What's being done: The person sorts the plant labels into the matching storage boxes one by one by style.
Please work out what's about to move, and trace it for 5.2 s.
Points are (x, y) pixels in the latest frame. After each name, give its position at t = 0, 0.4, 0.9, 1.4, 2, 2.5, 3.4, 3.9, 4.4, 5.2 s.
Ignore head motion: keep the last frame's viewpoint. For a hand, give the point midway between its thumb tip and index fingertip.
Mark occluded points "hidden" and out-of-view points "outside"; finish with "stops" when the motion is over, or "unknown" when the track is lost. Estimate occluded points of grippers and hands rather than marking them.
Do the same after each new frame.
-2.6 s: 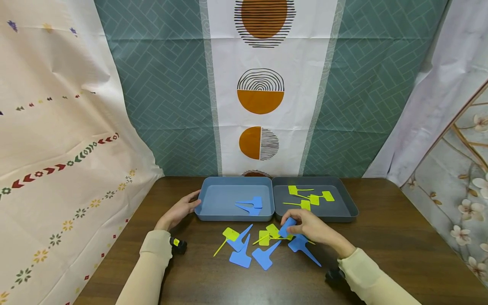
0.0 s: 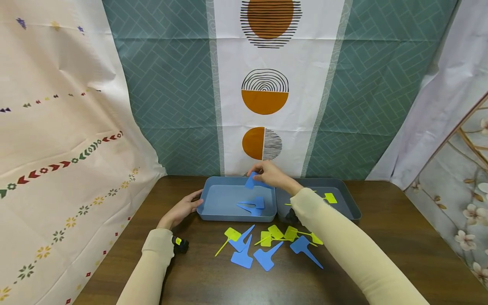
blue T-shaped plant label: (252, 181) (250, 183) (250, 198) stops
right hand: (248, 178) (247, 179) (253, 178) (257, 179) (269, 184) (272, 196) (291, 234) (293, 246) stops

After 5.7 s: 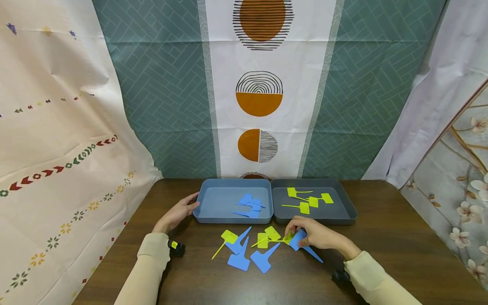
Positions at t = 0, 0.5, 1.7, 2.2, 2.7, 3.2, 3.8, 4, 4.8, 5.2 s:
blue T-shaped plant label: (299, 241) (297, 236) (293, 217) (283, 199) (273, 191) (263, 185) (253, 183) (251, 184) (247, 201) (247, 201)
right hand: (290, 241) (290, 236) (288, 215) (280, 197) (268, 187) (259, 178) (249, 175) (247, 176) (240, 181) (244, 180)

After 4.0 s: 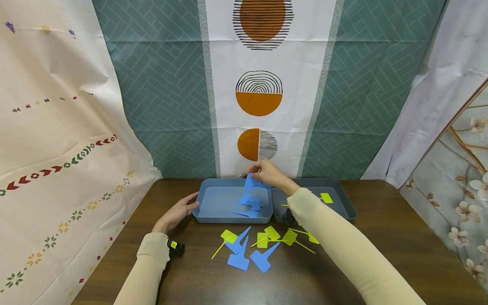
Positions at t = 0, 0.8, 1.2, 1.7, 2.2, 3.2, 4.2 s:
blue T-shaped plant label: (251, 184) (246, 200) stops
right hand: (246, 175) (239, 180) (244, 180) (252, 185) (264, 191) (295, 214) (309, 237)

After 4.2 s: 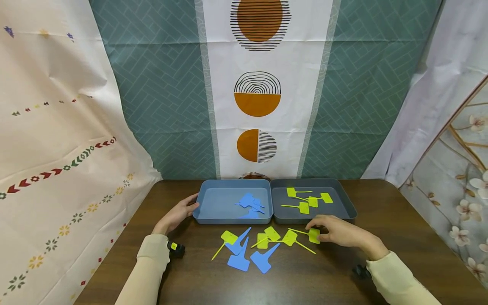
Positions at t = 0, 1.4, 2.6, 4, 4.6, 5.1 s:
yellow-green thin-stemmed plant label: (313, 236) (311, 238) (326, 202) (317, 198) stops
right hand: (309, 237) (307, 237) (321, 198) (318, 174) (315, 176) (312, 179)

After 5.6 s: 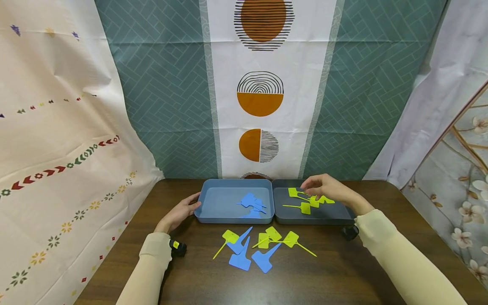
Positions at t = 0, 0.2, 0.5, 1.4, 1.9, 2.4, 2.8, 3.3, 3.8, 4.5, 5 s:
yellow-green thin-stemmed plant label: (272, 234) (272, 234) (272, 234) (272, 234) (272, 234) (273, 235) (273, 237) (278, 236) (281, 229) (301, 205) (317, 189)
right hand: (302, 191) (298, 195) (293, 199) (272, 226) (268, 239) (270, 239) (269, 239) (272, 238) (274, 227) (294, 204) (310, 189)

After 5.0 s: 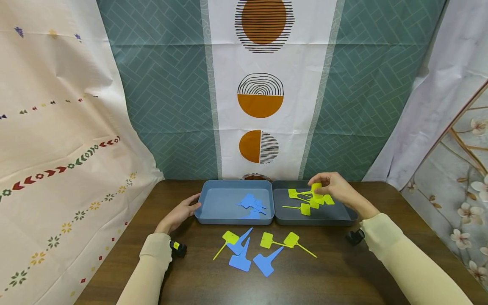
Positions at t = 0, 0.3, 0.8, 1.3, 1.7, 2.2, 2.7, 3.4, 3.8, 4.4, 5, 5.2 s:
yellow-green thin-stemmed plant label: (316, 190) (322, 186) (330, 184) (329, 201) stops
right hand: (310, 190) (316, 184) (322, 181) (323, 185) (321, 183) (314, 183) (305, 195) (292, 221) (288, 234) (288, 246) stops

